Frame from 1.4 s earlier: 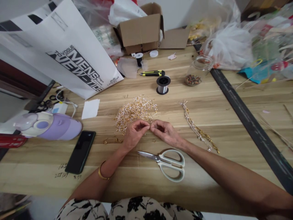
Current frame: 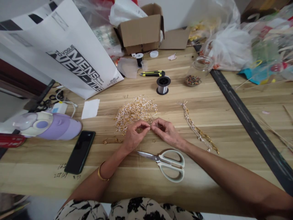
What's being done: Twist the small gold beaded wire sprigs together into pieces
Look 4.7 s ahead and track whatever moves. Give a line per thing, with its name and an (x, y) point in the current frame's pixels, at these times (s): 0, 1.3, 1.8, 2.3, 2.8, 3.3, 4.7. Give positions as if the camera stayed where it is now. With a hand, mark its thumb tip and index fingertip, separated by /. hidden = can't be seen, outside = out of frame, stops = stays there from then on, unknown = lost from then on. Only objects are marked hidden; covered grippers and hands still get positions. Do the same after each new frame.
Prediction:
gold beaded wire piece: (151, 126) (153, 125) (152, 127) (152, 128) (150, 127) (150, 128) (158, 120)
right hand: (152, 128)/(153, 130) (157, 122)/(156, 124) (150, 134)/(150, 125) (151, 130)/(151, 130) (151, 129)/(152, 131) (150, 129)/(151, 131) (158, 117)/(160, 120)

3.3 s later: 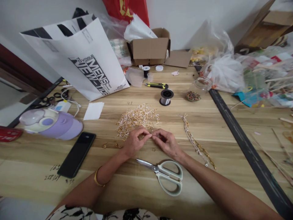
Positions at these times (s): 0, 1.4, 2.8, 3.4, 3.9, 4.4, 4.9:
gold beaded wire piece: (152, 136) (160, 129) stops
left hand: (152, 135)/(149, 138) (152, 138)/(154, 139) (154, 143)/(155, 144) (152, 138)/(151, 140) (153, 141)/(156, 141) (154, 144)/(156, 144) (152, 141)/(155, 140)
right hand: (153, 137)/(153, 139) (161, 126)/(162, 129) stops

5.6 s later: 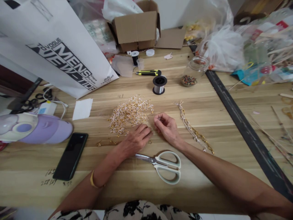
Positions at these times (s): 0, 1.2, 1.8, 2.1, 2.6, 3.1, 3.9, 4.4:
left hand: (150, 138)/(153, 135) (150, 140)/(154, 136) (149, 138)/(153, 135) (149, 138)/(154, 134) (149, 139)/(155, 136) (150, 139)/(154, 136) (149, 138)/(155, 136) (150, 130)/(149, 132)

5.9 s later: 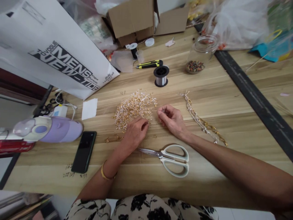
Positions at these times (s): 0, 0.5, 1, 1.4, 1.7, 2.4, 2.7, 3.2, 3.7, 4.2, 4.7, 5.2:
gold beaded wire piece: (157, 113) (157, 113) (157, 113) (157, 112) (157, 113) (157, 113) (157, 113) (157, 112) (157, 113) (157, 113) (156, 114) (151, 120)
right hand: (157, 112)/(160, 115) (157, 111)/(159, 114) (157, 111)/(159, 114) (157, 111)/(159, 114) (158, 111)/(160, 114) (158, 111)/(159, 114) (158, 111)/(159, 114) (157, 111)/(159, 114) (157, 111)/(159, 114) (157, 111)/(159, 115) (156, 113)/(158, 116) (152, 122)/(153, 124)

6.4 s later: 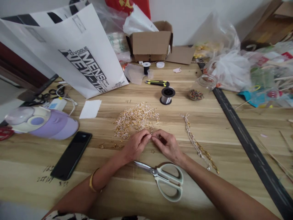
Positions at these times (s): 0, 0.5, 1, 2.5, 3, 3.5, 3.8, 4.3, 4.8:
left hand: (151, 136)/(148, 142) (151, 136)/(149, 140) (150, 135)/(149, 139) (141, 136)/(141, 138) (143, 137)/(142, 140) (142, 134)/(142, 137) (143, 133)/(142, 133) (143, 133)/(143, 132) (141, 131)/(144, 131)

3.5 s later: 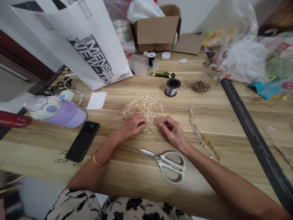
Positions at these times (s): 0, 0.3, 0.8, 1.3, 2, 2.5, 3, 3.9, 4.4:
small gold beaded wire sprig: (147, 124) (147, 122) (149, 121) (148, 120) (147, 122) hidden hidden (153, 123) (154, 125)
left hand: (146, 124)/(146, 126) (148, 122)/(147, 123) (147, 122)/(148, 121) (146, 121)/(148, 121) (145, 124)/(147, 123) (143, 128)/(142, 129) (143, 127)/(143, 130) (154, 124)/(151, 123) (154, 125)/(152, 124)

